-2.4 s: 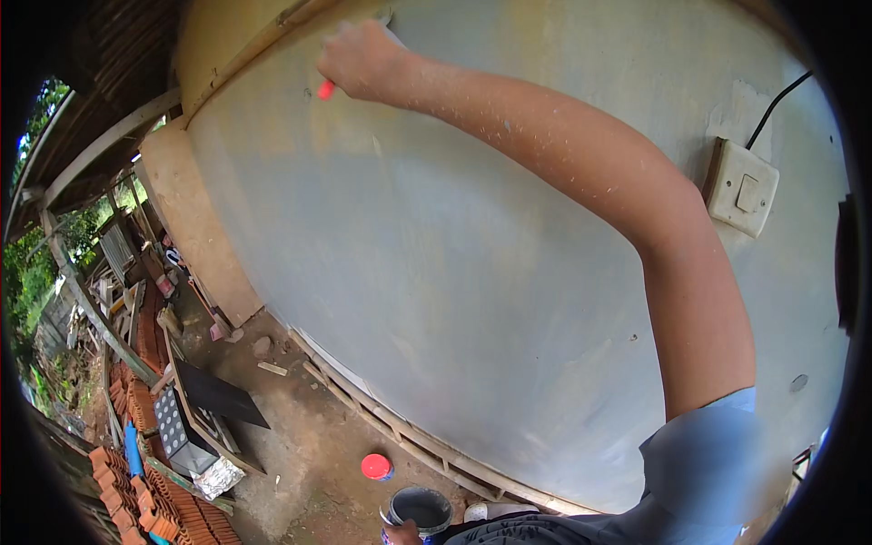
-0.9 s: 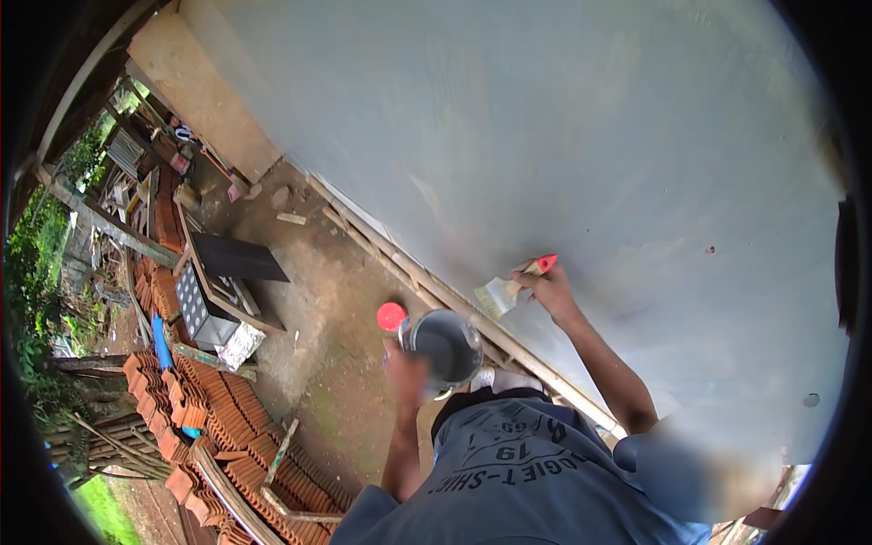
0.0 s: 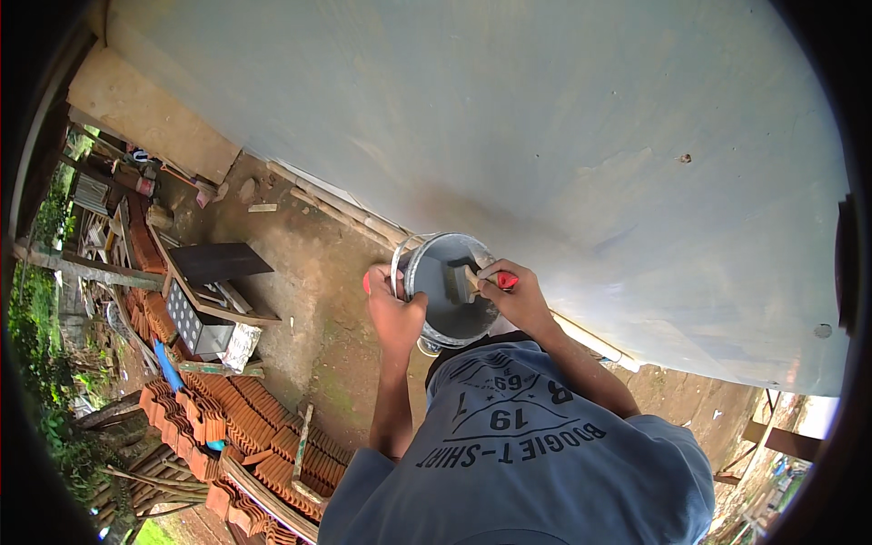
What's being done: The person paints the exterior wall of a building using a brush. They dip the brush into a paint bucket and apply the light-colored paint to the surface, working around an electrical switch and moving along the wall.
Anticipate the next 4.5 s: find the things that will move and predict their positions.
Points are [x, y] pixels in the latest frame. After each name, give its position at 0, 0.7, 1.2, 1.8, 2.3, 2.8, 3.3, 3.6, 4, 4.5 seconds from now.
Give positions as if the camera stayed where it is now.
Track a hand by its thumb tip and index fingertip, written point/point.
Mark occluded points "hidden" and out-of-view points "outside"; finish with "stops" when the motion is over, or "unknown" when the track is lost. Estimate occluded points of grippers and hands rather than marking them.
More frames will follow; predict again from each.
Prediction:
paintbrush with red-tipped wooden handle: [474, 281] [475, 289] [486, 285] [478, 271] [440, 270] [465, 247] [461, 50] hidden hidden hidden
open bucket of grey paint: [451, 290] [467, 297] [468, 291] [460, 280] [447, 282] [440, 280] [438, 280] [438, 279] [443, 279] [451, 286]
left hand: [417, 294]/[399, 279] [434, 298]/[418, 282] [434, 295]/[415, 281] [429, 283]/[408, 272] [420, 292]/[397, 281] [411, 294]/[388, 286] [413, 287]/[389, 284] [415, 286]/[391, 281] [421, 282]/[399, 277] [427, 291]/[405, 285]
right hand: [486, 283]/[485, 277] [478, 291]/[481, 285] [497, 279]/[496, 275] [482, 268]/[480, 261] [446, 271]/[446, 268] [474, 232]/[472, 227] [495, 12]/[483, 20] unknown

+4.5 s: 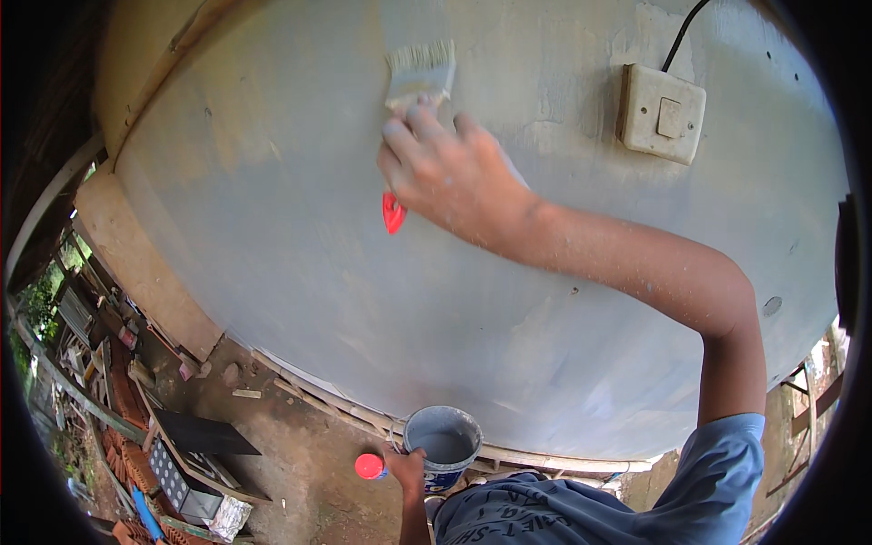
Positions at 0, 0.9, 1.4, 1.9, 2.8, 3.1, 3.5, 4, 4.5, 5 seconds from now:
paintbrush with red-tipped wooden handle: [411, 120] [353, 51] [370, 130] [466, 291] [417, 33] [470, 133] [486, 78] [443, 117] [512, 203] [573, 61]
right hand: [426, 159]/[423, 154] [383, 44]/[385, 40] [402, 118]/[395, 118] [467, 312]/[461, 300] [421, 45]/[435, 36] [468, 173]/[476, 177] [493, 58]/[505, 58] [460, 99]/[459, 98] [523, 248]/[524, 241] [587, 120]/[579, 107]

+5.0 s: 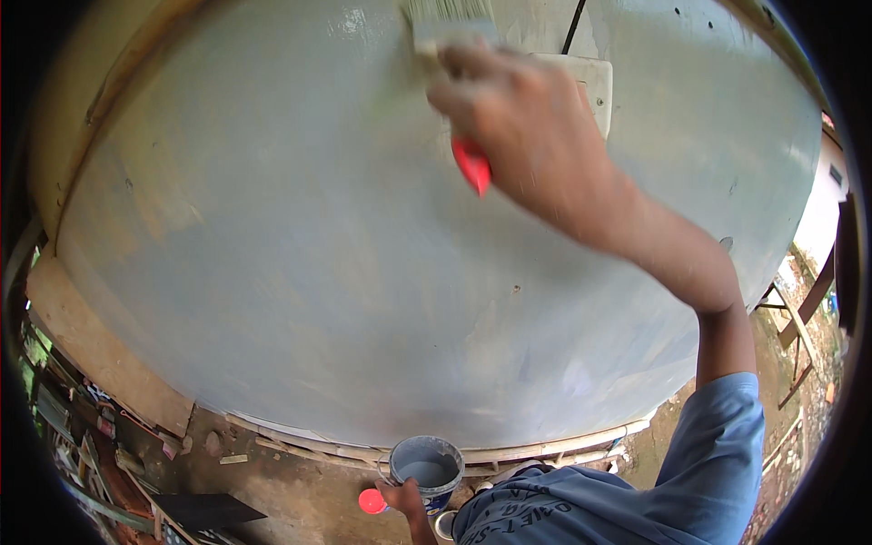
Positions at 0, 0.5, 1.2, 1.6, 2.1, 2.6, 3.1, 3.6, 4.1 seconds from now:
paintbrush with red-tipped wooden handle: [458, 68] hidden hidden [476, 278] [498, 294] [481, 293] [414, 109] [464, 371] hidden
right hand: [480, 121]/[470, 110] outside outside/[463, 0] [506, 314]/[494, 300] [521, 327]/[519, 326] [504, 327]/[500, 333] [434, 142]/[432, 142] [479, 376]/[465, 374] [310, 19]/[335, 1]

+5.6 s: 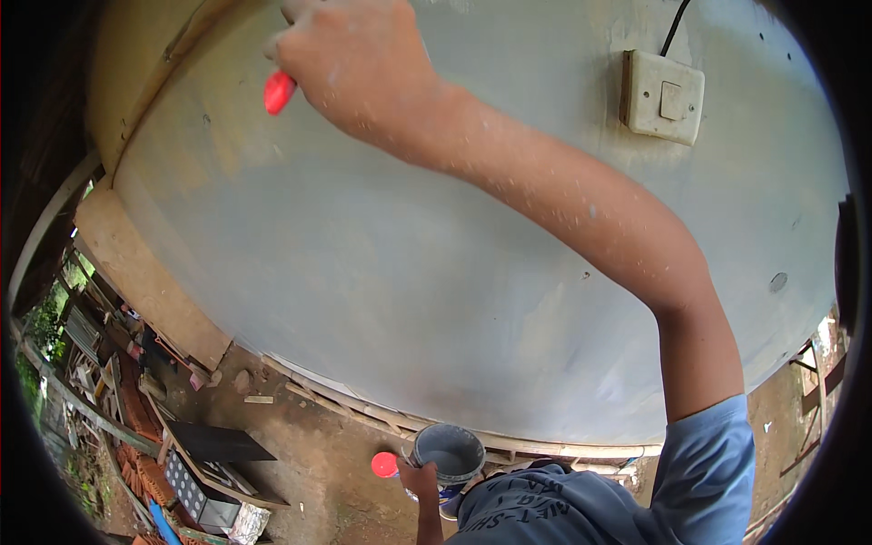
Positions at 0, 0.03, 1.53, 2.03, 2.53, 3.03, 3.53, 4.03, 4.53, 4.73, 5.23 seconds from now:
paintbrush with red-tipped wooden handle: [283, 82] [278, 54] [519, 430] [514, 424] [520, 418] [521, 413] [646, 340] hidden outside outside outside
open bucket of grey paint: [448, 459] [447, 460] [447, 448] [473, 441] [482, 413] [494, 411] [469, 421] [476, 428] [474, 431] [472, 431] [481, 434]
left hand: [432, 466]/[412, 465] [432, 466]/[412, 464] [436, 456]/[420, 451] [460, 442]/[443, 437] [467, 427]/[448, 406] [493, 404]/[472, 387] [442, 414]/[425, 396] [444, 430]/[439, 410] [448, 427]/[442, 419] [452, 427]/[443, 419] [454, 431]/[443, 425]
right hand: [327, 112]/[330, 107] [330, 74]/[329, 71] [527, 413]/[524, 421] [526, 407]/[523, 413] [519, 404]/[517, 411] [522, 404]/[521, 412] [685, 335]/[676, 334] unknown

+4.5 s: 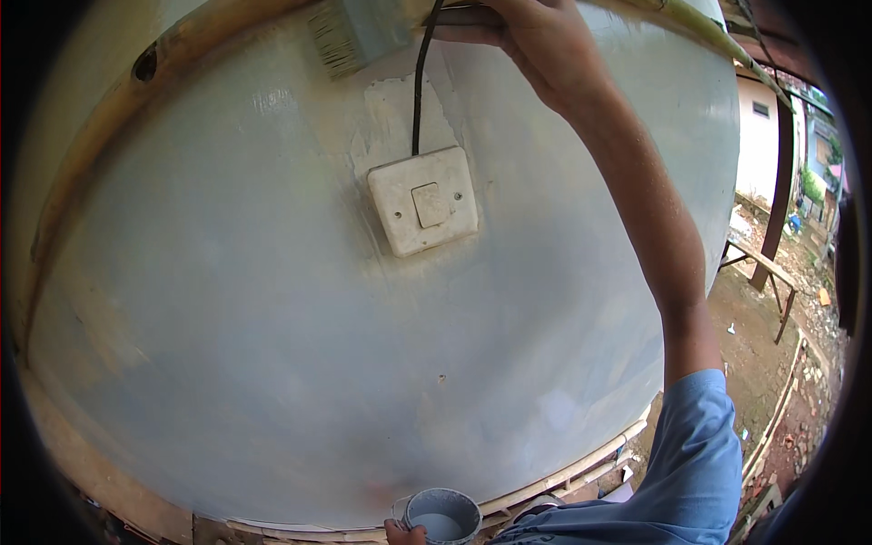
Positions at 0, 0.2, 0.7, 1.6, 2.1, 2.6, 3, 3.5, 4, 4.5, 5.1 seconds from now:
paintbrush with red-tipped wooden handle: [402, 19] [369, 28] [364, 26] [388, 83] [584, 55] [489, 122] [479, 68] [487, 53] [536, 371] [318, 180] [444, 411]
left hand: [416, 526]/[406, 523] [419, 525]/[407, 522] [423, 527]/[410, 526] [422, 533]/[394, 527] [423, 534]/[407, 529] [424, 532]/[401, 523] [418, 535]/[406, 530] [414, 538]/[395, 533] [421, 538]/[402, 536] [431, 539]/[413, 541] outside
right hand: outside outside outside outside [533, 50]/[524, 13] [522, 149]/[500, 119] [520, 115]/[497, 93] [524, 102]/[501, 84] [562, 400]/[545, 398] [320, 188]/[312, 174] [480, 442]/[454, 437]

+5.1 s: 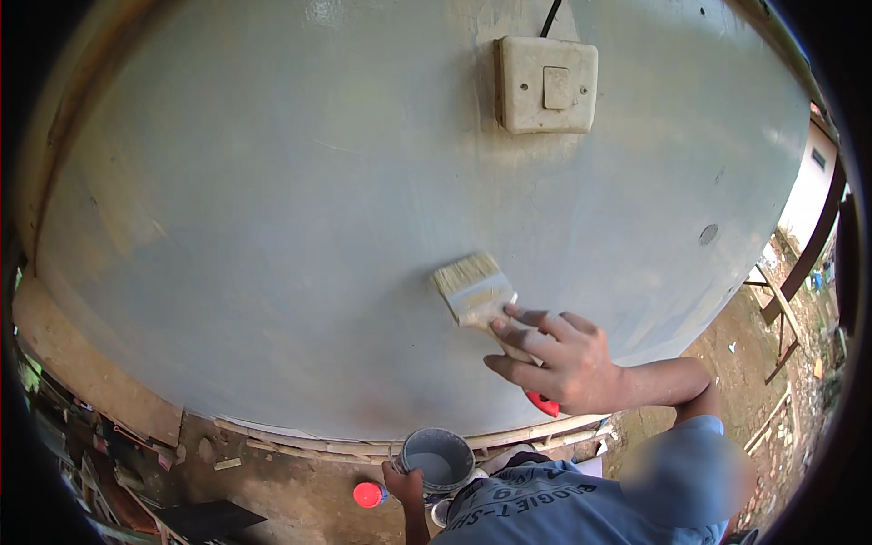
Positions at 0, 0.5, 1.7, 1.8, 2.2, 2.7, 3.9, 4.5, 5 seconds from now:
paintbrush with red-tipped wooden handle: [497, 324] [533, 313] [541, 217] [537, 278] [538, 266] [533, 340] [512, 417] [517, 418] [541, 435]
open bucket of grey paint: [436, 463] [439, 460] [453, 461] [454, 460] [453, 460] [442, 460] [403, 519] outside [387, 506]
left hand: [420, 472]/[400, 471] [420, 470]/[401, 470] [431, 471]/[413, 468] [431, 470]/[413, 466] [431, 469]/[412, 466] [422, 469]/[402, 468] [393, 538]/[379, 540] outside [371, 520]/[360, 523]
right hand: [525, 367]/[502, 356] [555, 348]/[535, 331] [552, 290]/[554, 287] [550, 319]/[553, 321] [547, 314]/[547, 319] [547, 366]/[542, 363] [518, 420]/[515, 421] [522, 420]/[518, 419] [541, 434]/[543, 430]

